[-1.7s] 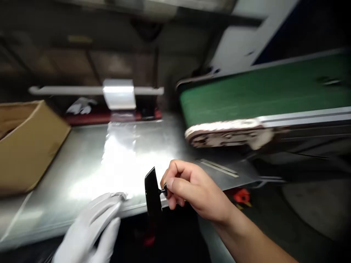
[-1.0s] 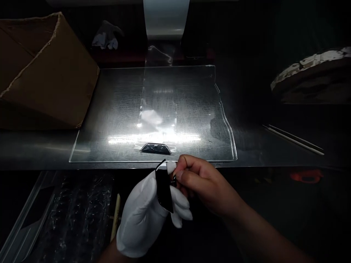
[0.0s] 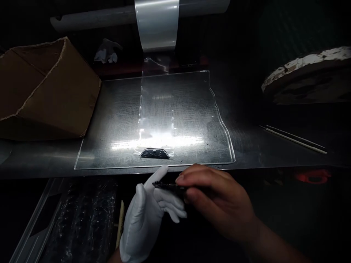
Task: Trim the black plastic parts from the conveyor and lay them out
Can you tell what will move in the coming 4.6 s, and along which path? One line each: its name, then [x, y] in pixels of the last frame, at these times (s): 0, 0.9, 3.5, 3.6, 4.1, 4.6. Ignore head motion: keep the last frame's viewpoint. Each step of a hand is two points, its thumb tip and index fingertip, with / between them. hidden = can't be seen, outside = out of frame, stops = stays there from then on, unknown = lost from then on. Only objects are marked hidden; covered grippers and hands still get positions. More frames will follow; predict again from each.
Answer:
black trapezoid plastic part: [169, 187] [162, 204] hidden [160, 193] [142, 205] [152, 209]
slim metal trimming knife: [295, 138] [295, 138] [256, 145] [205, 175] [163, 192] [170, 197]
left hand: [139, 182]/[171, 173] [170, 210]/[173, 188] unknown
right hand: [181, 191]/[175, 187] [167, 197]/[175, 197] [260, 149]/[244, 138] [221, 177]/[201, 162] [167, 198]/[149, 191] [180, 202]/[163, 199]

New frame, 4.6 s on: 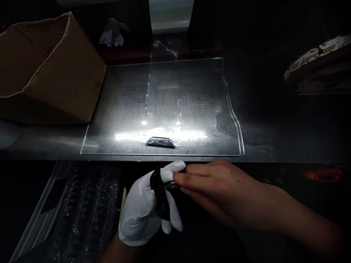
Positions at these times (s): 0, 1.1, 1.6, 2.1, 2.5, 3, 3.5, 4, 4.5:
black trapezoid plastic part: [160, 194] [157, 194] [170, 203] [177, 203] [177, 200] [169, 191] [158, 181] [158, 180] [160, 182]
slim metal trimming knife: [175, 186] [181, 205] [195, 185] [192, 184] [191, 178] [204, 183] [193, 192] [186, 189] [190, 192]
left hand: [154, 188]/[177, 170] [145, 184]/[168, 175] [166, 204]/[187, 192] [183, 204]/[191, 192] [187, 197]/[192, 191] [168, 185]/[175, 172] [151, 176]/[160, 167] [158, 174]/[161, 166] [160, 180]/[163, 170]
right hand: [187, 190]/[170, 186] [187, 208]/[167, 194] [206, 186]/[184, 171] [200, 185]/[183, 171] [201, 178]/[184, 167] [209, 187]/[197, 183] [198, 194]/[205, 201] [198, 188]/[198, 193] [199, 193]/[199, 198]

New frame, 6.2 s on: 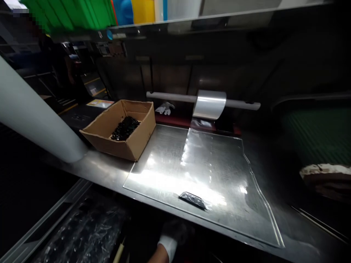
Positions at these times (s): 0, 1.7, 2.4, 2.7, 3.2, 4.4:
black trapezoid plastic part: hidden [210, 244] [188, 235] [189, 239] [193, 184] [195, 184]
slim metal trimming knife: [322, 224] [322, 224] [322, 224] [322, 224] [322, 224] [335, 229]
left hand: [188, 208]/[190, 208] [203, 243]/[204, 222] [185, 242]/[186, 219] [201, 251]/[197, 219] [195, 217]/[203, 212] [182, 187]/[182, 177]

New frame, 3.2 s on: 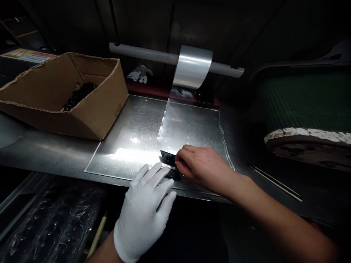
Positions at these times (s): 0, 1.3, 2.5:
slim metal trimming knife: [277, 183] [278, 179] [255, 180]
left hand: [170, 191]/[177, 185] [156, 163]/[157, 154] [155, 163]/[159, 154]
right hand: [178, 160]/[181, 162] [279, 181]/[277, 180] [265, 188]/[254, 178]

